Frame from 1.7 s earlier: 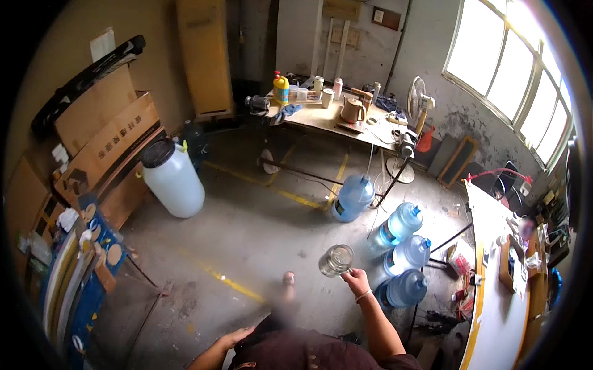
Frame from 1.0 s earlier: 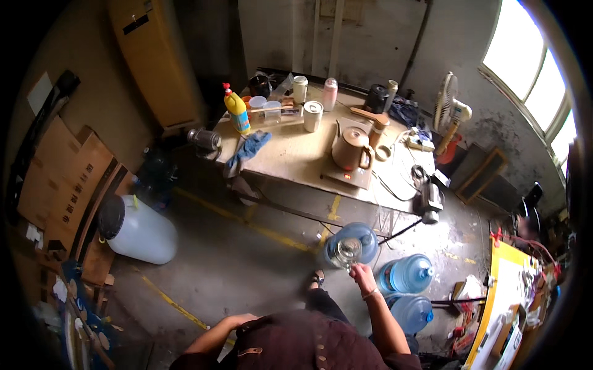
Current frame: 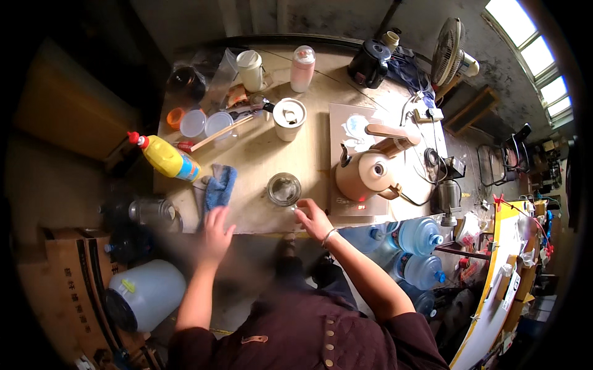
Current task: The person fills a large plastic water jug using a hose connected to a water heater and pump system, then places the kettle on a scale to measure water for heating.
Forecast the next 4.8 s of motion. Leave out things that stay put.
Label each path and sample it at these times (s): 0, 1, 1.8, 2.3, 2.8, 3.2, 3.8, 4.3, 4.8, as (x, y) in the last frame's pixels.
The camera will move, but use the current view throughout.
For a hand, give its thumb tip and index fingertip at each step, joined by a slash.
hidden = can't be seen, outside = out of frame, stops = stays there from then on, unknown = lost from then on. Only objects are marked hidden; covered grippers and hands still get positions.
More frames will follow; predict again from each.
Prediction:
beige electric kettle: (365, 176) (364, 174) (360, 174) (362, 171) (433, 223) (430, 252) (425, 256) (410, 227) (365, 177)
blue cleaning cloth: (218, 190) (256, 234) (296, 245) (334, 236) (368, 204) (350, 193) (338, 152) (317, 209) (236, 247)
left hand: (233, 228)/(227, 208) (247, 261)/(258, 249) (279, 269)/(293, 260) (316, 260)/(332, 251) (375, 224)/(382, 214) (348, 212)/(349, 205) (339, 177)/(345, 163) (320, 233)/(324, 222) (221, 259)/(229, 245)
right hand: (295, 211)/(298, 208) (407, 188)/(412, 174) (375, 183)/(384, 158) (388, 190)/(387, 184) (454, 255)/(450, 243) (444, 279)/(441, 274) (439, 282)/(436, 278) (439, 250)/(429, 241) (399, 187)/(393, 191)

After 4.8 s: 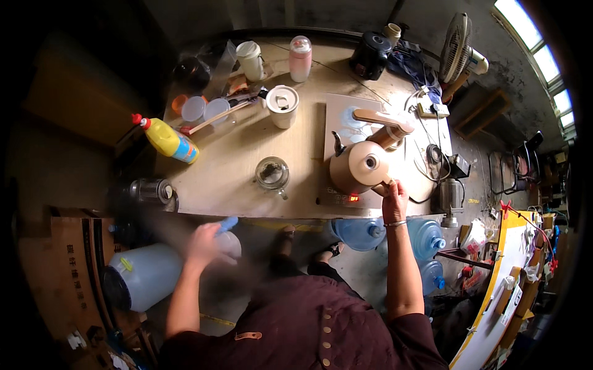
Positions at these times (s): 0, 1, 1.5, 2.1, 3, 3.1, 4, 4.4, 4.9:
blue cleaning cloth: (225, 228) (227, 179) stops
left hand: (210, 238)/(219, 226) (224, 213)/(226, 191) (224, 214)/(225, 191) (221, 214)/(224, 191) (226, 235)/(224, 215) (232, 251)/(229, 230) (309, 317)/(300, 307) (320, 328)/(311, 316) (330, 320)/(323, 314)
right hand: (394, 180)/(388, 185) (369, 224)/(380, 201) (366, 222)/(377, 199) (360, 223)/(371, 199) (352, 318)/(361, 316) (359, 315)/(366, 312) (431, 250)/(430, 244) (423, 247)/(422, 245) (432, 247)/(430, 247)

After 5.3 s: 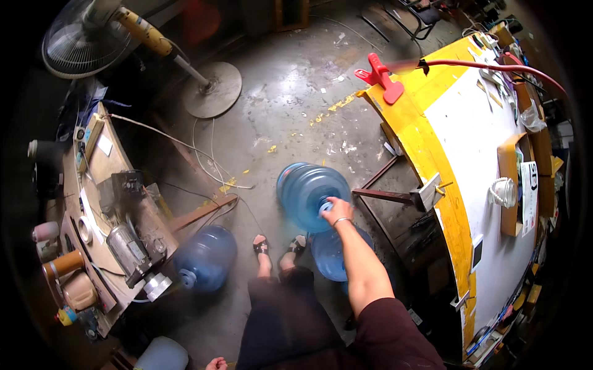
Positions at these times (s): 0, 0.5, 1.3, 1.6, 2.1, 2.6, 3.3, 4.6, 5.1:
teal water jug with white cap: (313, 195) (344, 183) stops
translucent white hose: (141, 301) (141, 301) (141, 301) (141, 301) (141, 301) (141, 301) (148, 304) (164, 339) (162, 333)
left hand: (224, 365)/(222, 361) (229, 354)/(226, 347) (286, 199)/(291, 175) (284, 116)/(284, 91) (240, 291)/(231, 271) (223, 342)/(218, 330) (197, 305)/(189, 295) (124, 318)/(122, 317) (131, 326)/(130, 325)
right hand: (324, 213)/(328, 199) (361, 176)/(364, 187) (362, 255)/(367, 249) (369, 153)/(371, 162) (347, 217)/(352, 224) (335, 245)/(340, 243) (174, 323)/(175, 319) (210, 306)/(209, 304) (212, 312)/(210, 309)

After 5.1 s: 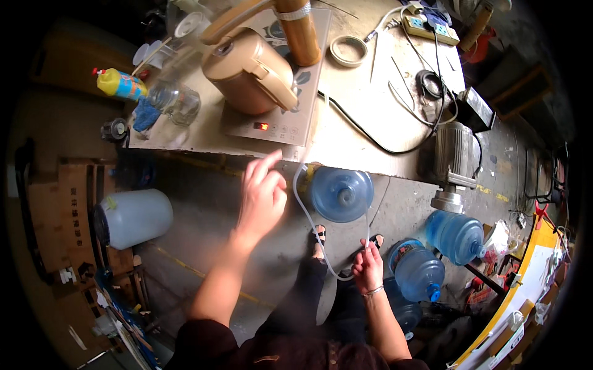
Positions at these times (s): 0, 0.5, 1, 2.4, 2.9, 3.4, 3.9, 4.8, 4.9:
pale blue water jug with pierced white cap: (341, 193) (341, 193) (360, 211) (424, 176) stops
blue water jug with colorful label: (416, 270) (416, 270) (416, 270) (416, 270) (418, 270) (416, 270) (406, 258) (355, 228) (356, 227)
translucent white hose: (313, 231) (323, 209) (328, 215) (372, 240) (347, 231) (354, 213) (289, 214) (300, 227) (299, 237)
blue jug cap: (435, 293) (435, 293) (435, 293) (435, 293) (431, 297) (428, 298) (417, 286) (361, 253) (361, 256)
left hand: (275, 187)/(278, 186) (286, 246)/(293, 245) (283, 262)/(288, 262) (323, 264)/(324, 263) (299, 259)/(301, 258) (306, 276)/(308, 274) (275, 272)/(278, 271) (352, 248)/(354, 246) (353, 253)/(351, 253)
right hand: (367, 247)/(361, 242) (336, 221)/(343, 207) (371, 238)/(378, 220) (433, 265)/(439, 268) (422, 285)/(429, 291) (417, 298)/(419, 297) (408, 287)/(413, 286) (361, 264)/(369, 239) (361, 262)/(367, 239)

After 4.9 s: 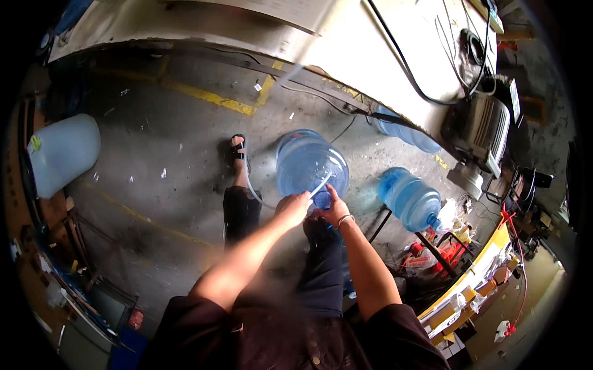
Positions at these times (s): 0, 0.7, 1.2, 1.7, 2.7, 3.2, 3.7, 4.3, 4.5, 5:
translucent white hose: (248, 176) (249, 216) (279, 204) (252, 217) (255, 132) (349, 202) (285, 236) (284, 215) (275, 209) (275, 220)
blue jug cap: (321, 207) (329, 233) (346, 214) (322, 200) (319, 189) (320, 198) stops
left hand: (310, 201)/(306, 200) (246, 243)/(249, 236) (275, 232)/(280, 217) (232, 249)/(241, 226) (246, 244)/(256, 227) (262, 280)/(275, 263) (275, 290)/(284, 277) (279, 259)/(284, 244) (280, 259)/(289, 243) (268, 279)/(288, 266)
right hand: (317, 211)/(326, 185) (318, 221)/(317, 216) (348, 206)/(341, 202) (319, 194)/(333, 188) (334, 187)/(332, 191) (340, 192)/(338, 193) (318, 210)/(310, 215) (328, 218)/(310, 224) (313, 202)/(304, 209) (316, 211)/(315, 215)

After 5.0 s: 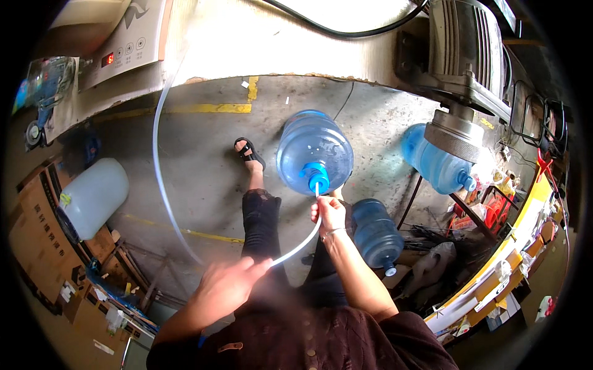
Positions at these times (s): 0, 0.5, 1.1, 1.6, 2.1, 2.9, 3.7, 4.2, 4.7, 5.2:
blue water jug with colorful label: (315, 153) (315, 153) (315, 153) (315, 153) (315, 153) (315, 153) (302, 147) (284, 143) (265, 128) (254, 120)
translucent white hose: (181, 236) (186, 222) (193, 198) (199, 194) (238, 175) (276, 113) stops
blue jug cap: (318, 182) (318, 182) (318, 182) (318, 182) (318, 182) (318, 182) (310, 184) (288, 166) (278, 136) (269, 130)
left hand: (252, 276)/(270, 263) (279, 252)/(288, 238) (296, 241)/(301, 227) (289, 239)/(296, 223) (301, 233)/(307, 218) (290, 213)/(291, 208) (165, 230)/(166, 229) (155, 266)/(154, 267) (168, 249)/(168, 243) (172, 197)/(166, 180)
right hand: (320, 196)/(320, 200) (331, 199)/(323, 206) (319, 196)/(306, 206) (327, 190)/(316, 197) (323, 186)/(313, 189) (341, 179)/(339, 188) (310, 173)/(315, 179) (298, 153)/(306, 159) (284, 121)/(294, 123) (376, 207)/(377, 211)

